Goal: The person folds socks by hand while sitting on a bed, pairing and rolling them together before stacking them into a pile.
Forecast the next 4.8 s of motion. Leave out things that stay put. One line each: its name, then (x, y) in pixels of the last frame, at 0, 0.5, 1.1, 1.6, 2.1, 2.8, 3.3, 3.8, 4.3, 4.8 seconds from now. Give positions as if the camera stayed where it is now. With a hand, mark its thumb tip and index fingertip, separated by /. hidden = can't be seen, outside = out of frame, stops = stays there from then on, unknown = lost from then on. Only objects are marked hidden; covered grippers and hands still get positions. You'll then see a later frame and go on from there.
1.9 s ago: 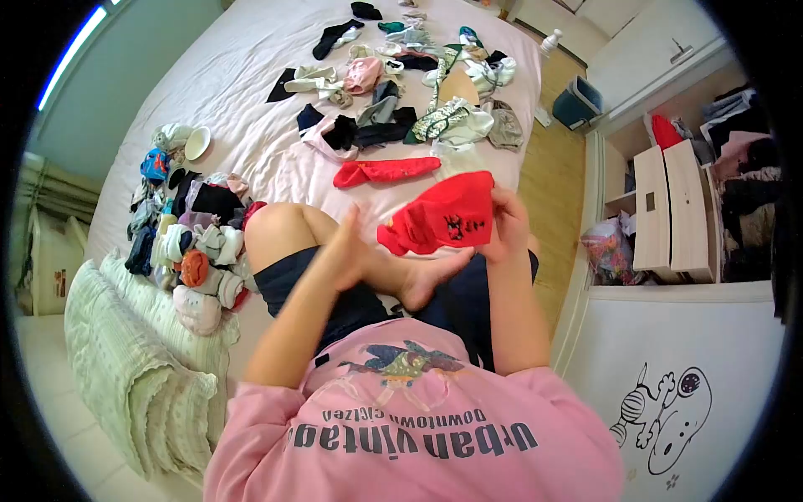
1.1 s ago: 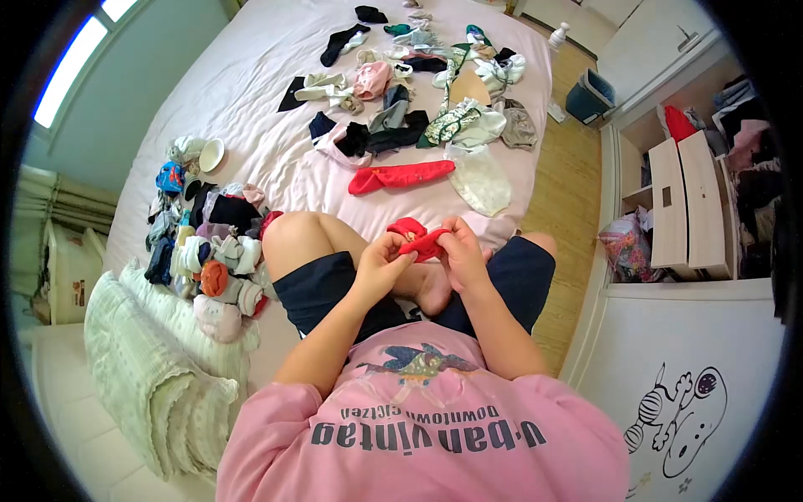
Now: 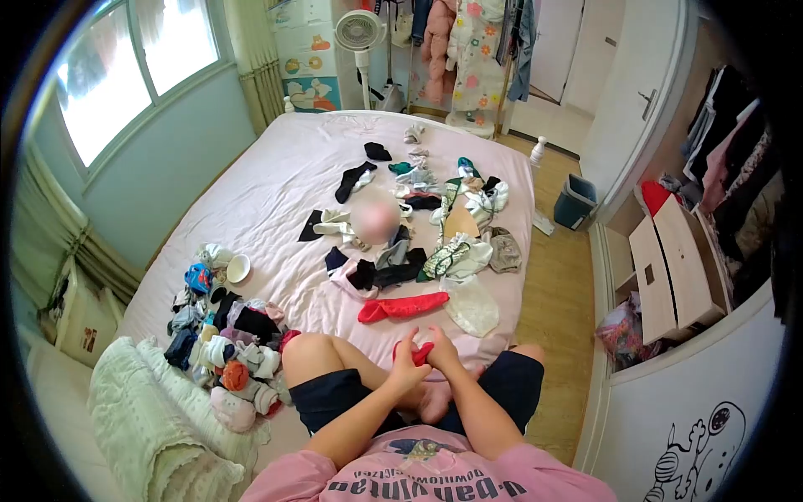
red sock: (418, 354) (408, 357) (425, 386) (425, 332) (417, 329) (440, 350) (451, 348) (434, 338) (411, 342) (411, 329)
left hand: (425, 360)/(414, 326) (428, 366)/(415, 330) (415, 393)/(433, 374) (379, 337)/(388, 330) (362, 329)/(362, 322) (392, 355)/(390, 344) (415, 341)/(415, 344) (385, 319)/(385, 321) (372, 321)/(363, 325) (375, 301)/(373, 302)
right hand: (423, 345)/(431, 327) (419, 357)/(429, 336) (408, 351)/(398, 339) (491, 309)/(487, 309) (478, 320)/(481, 317) (473, 332)/(473, 331) (488, 335)/(488, 341) (491, 317)/(485, 324) (458, 322)/(452, 329) (457, 326)/(457, 328)

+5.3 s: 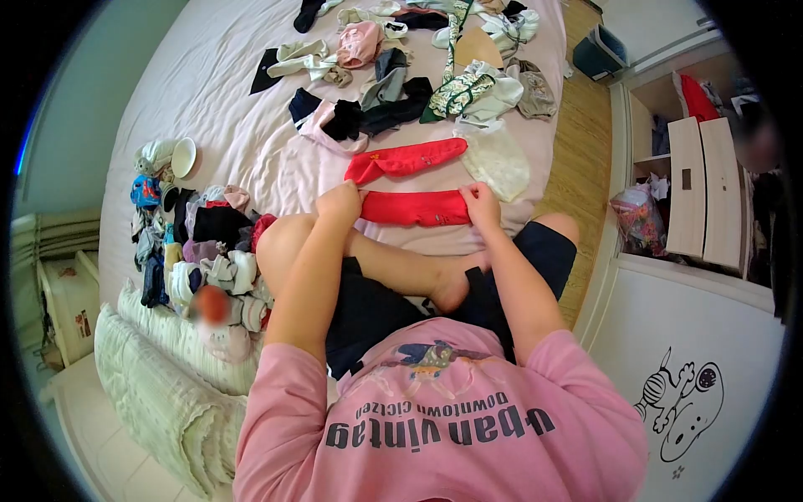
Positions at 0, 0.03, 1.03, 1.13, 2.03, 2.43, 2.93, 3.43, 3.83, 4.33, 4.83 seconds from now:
red sock: (415, 207) (416, 207) (411, 202) (411, 202) (436, 215) (435, 210) (454, 203) (433, 235) (448, 239) (430, 252) (439, 245)
red sock: (405, 159) (405, 159) (405, 159) (405, 158) (438, 201) (437, 202) (456, 203) (435, 239) (452, 240) (429, 256) (443, 247)
left hand: (366, 194)/(350, 195) (368, 194)/(351, 195) (361, 184)/(339, 177) (358, 166)/(336, 165) (388, 203)/(384, 181) (414, 226)/(415, 204) (438, 197)/(455, 198) (427, 209)/(439, 194) (445, 229)/(455, 222) (417, 220)/(435, 209) (436, 250)/(447, 236)
right hand: (462, 187)/(470, 191) (462, 188)/(470, 189) (461, 170)/(466, 164) (456, 152)/(461, 151) (505, 187)/(504, 190) (462, 199)/(464, 198) (462, 165)/(460, 146) (473, 223)/(467, 208) (466, 213)/(469, 195) (456, 255)/(450, 240) (464, 228)/(456, 207)

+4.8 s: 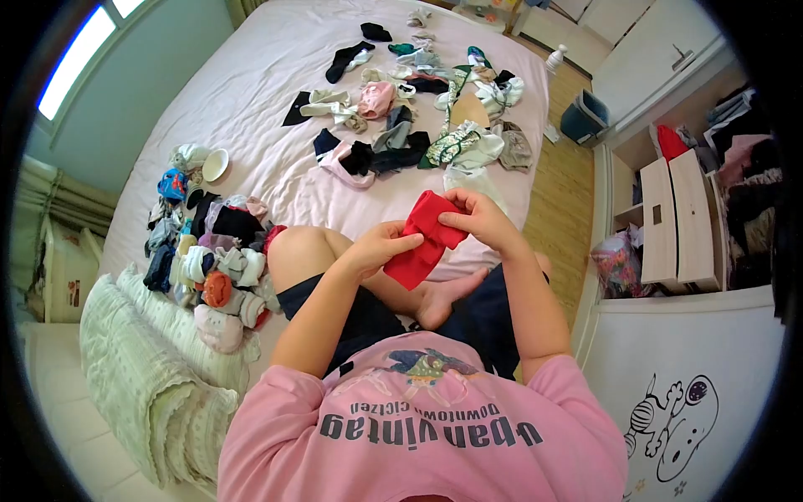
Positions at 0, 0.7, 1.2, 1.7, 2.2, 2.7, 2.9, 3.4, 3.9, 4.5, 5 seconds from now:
red sock: (423, 238) (425, 228) (411, 219) (420, 222) (427, 251) (382, 242) (378, 235) (313, 214) (216, 183) (189, 180) (188, 180)
red sock: (425, 233) (426, 225) (411, 216) (421, 219) (428, 251) (382, 243) (378, 235) (313, 214) (215, 183) (188, 180) (188, 179)
left hand: (421, 236)/(429, 232) (417, 234)/(426, 226) (407, 236)/(409, 215) (414, 239)/(410, 232) (416, 238)/(418, 235) (369, 211)/(388, 209) (378, 238)/(382, 223) (300, 216)/(314, 210) (209, 193)/(213, 189) (190, 183)/(182, 195) (194, 186)/(183, 200)
right hand: (441, 218)/(437, 206) (437, 212)/(440, 197) (422, 242)/(432, 227) (434, 242)/(437, 227) (442, 247)/(438, 240) (401, 245)/(390, 230) (392, 236)/(385, 228) (413, 227)/(413, 223) (508, 243)/(519, 243) (375, 237)/(372, 234) (374, 238)/(375, 236)

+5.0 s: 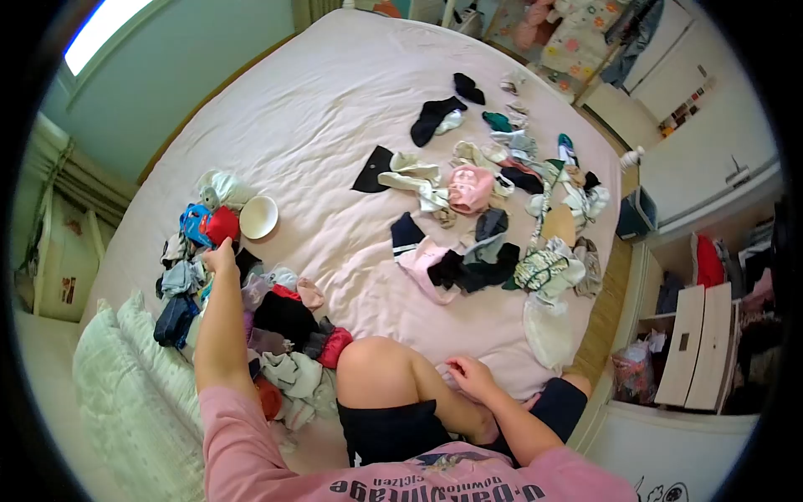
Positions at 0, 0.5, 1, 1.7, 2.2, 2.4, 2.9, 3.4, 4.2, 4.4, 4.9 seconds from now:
black sock with white logo: (433, 117) (433, 117) (433, 117) (437, 96) (539, 262) (518, 341) (550, 389) (541, 392) (515, 390) stops
black sock with white logo: (468, 88) (468, 88) (468, 88) (470, 81) (541, 299) (528, 386) (531, 388) (551, 396) stops
left hand: (228, 238)/(211, 249) (414, 313)/(407, 297) (386, 241)/(375, 216) (384, 241)/(374, 218) (402, 264)/(391, 242) (523, 368)/(519, 332) (526, 355)/(536, 357) (555, 397)/(546, 384) (525, 416)/(532, 389) (510, 409)/(512, 385) (510, 403)/(523, 371)
right hand: (452, 369)/(451, 365) (475, 371)/(473, 366) (483, 138)/(483, 137) (472, 73)/(471, 78) (575, 238)/(561, 238) (538, 336)/(522, 333) (582, 380)/(583, 376) (556, 391)/(561, 385) (519, 391)/(532, 373) (519, 398)/(538, 372) (518, 394)/(531, 369)

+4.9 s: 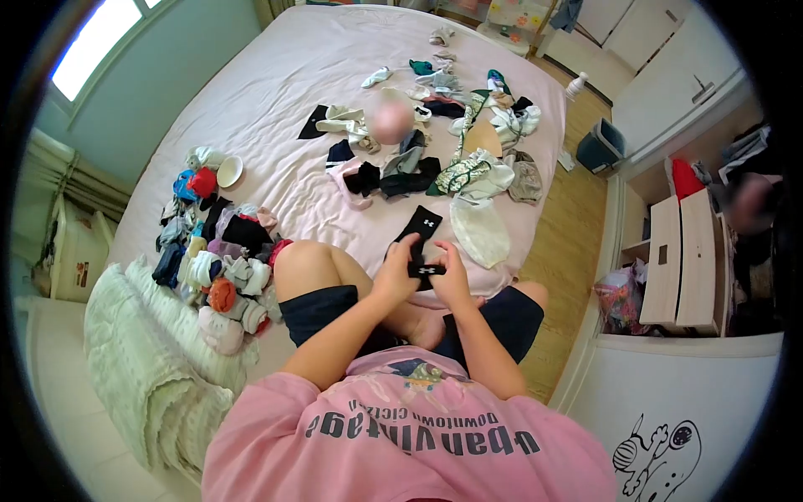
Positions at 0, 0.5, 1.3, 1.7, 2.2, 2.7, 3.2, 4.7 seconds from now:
black sock with white logo: (425, 270) (427, 259) (428, 269) (493, 261) (537, 276) (397, 292) (427, 286) (387, 243)
black sock with white logo: (415, 231) (415, 231) (415, 231) (415, 231) (415, 231) (415, 231) (415, 231) (451, 238)
left hand: (416, 275)/(416, 236) (428, 277)/(423, 232) (408, 247)/(435, 256) (418, 243)/(419, 251) (425, 262)/(446, 280) (375, 291)/(405, 260) (372, 299)/(379, 287) (425, 255)/(430, 256)
right hand: (429, 271)/(436, 243) (431, 259)/(435, 234) (456, 249)/(440, 245) (583, 252)/(576, 248) (472, 265)/(474, 262) (458, 267)/(449, 267) (483, 252)/(476, 254) (455, 260)/(465, 249)

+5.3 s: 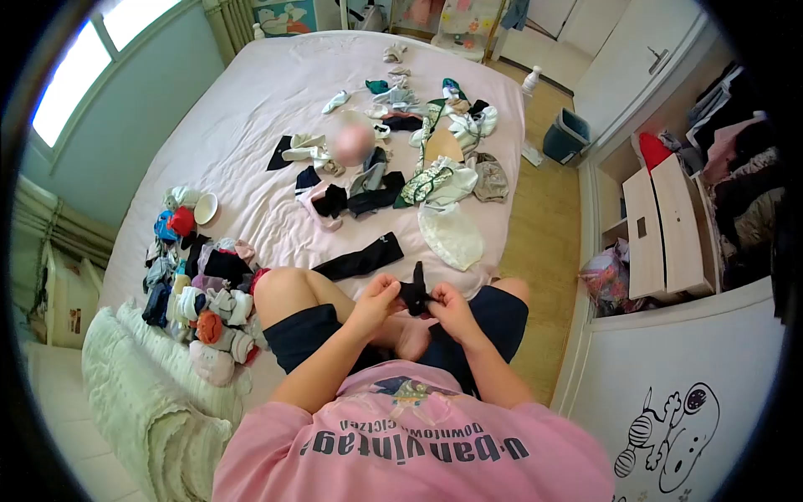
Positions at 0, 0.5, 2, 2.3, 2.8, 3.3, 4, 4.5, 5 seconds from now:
black sock with white logo: (415, 294) (425, 276) (399, 281) (421, 308) (418, 266) (410, 275) (345, 268) (349, 245) (355, 228)
left hand: (399, 284)/(397, 284) (425, 292)/(420, 255) (388, 279)/(397, 267) (390, 310)/(424, 300) (359, 270)/(362, 269) (378, 288)/(392, 272) (300, 249)/(333, 244) (268, 234)/(270, 233) (293, 214)/(302, 218)
right hand: (426, 304)/(430, 296) (430, 277)/(440, 242) (404, 266)/(404, 243) (385, 271)/(369, 273) (505, 236)/(503, 237) (392, 286)/(389, 275) (400, 284)/(394, 273) (420, 253)/(419, 223) (418, 213)/(415, 210)

